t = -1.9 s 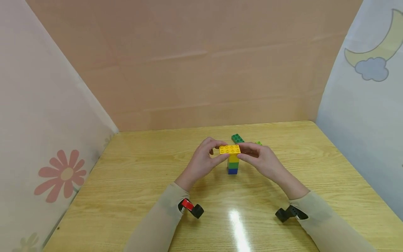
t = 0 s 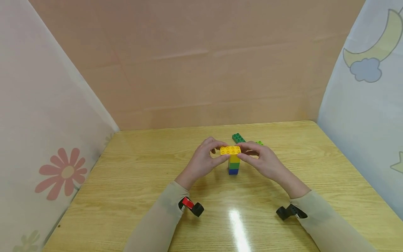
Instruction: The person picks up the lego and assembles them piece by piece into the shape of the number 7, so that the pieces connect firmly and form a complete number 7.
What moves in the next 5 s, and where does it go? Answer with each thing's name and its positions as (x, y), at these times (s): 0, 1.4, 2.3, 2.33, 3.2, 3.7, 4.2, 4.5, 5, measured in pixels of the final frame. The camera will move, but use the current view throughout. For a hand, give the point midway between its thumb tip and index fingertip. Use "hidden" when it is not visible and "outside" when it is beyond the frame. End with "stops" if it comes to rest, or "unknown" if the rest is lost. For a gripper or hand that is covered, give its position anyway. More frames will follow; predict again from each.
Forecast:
left hand: (233, 154) (234, 152) (220, 143) (220, 143) (226, 145) (229, 147) stops

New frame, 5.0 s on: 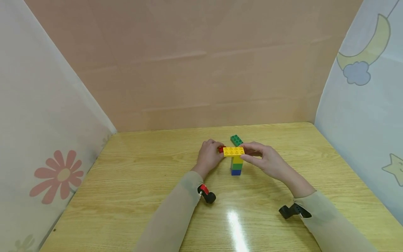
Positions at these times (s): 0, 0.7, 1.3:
small red lego piece: (222, 149) (217, 148) (211, 146)
left hand: (228, 151) (222, 149) (215, 147)

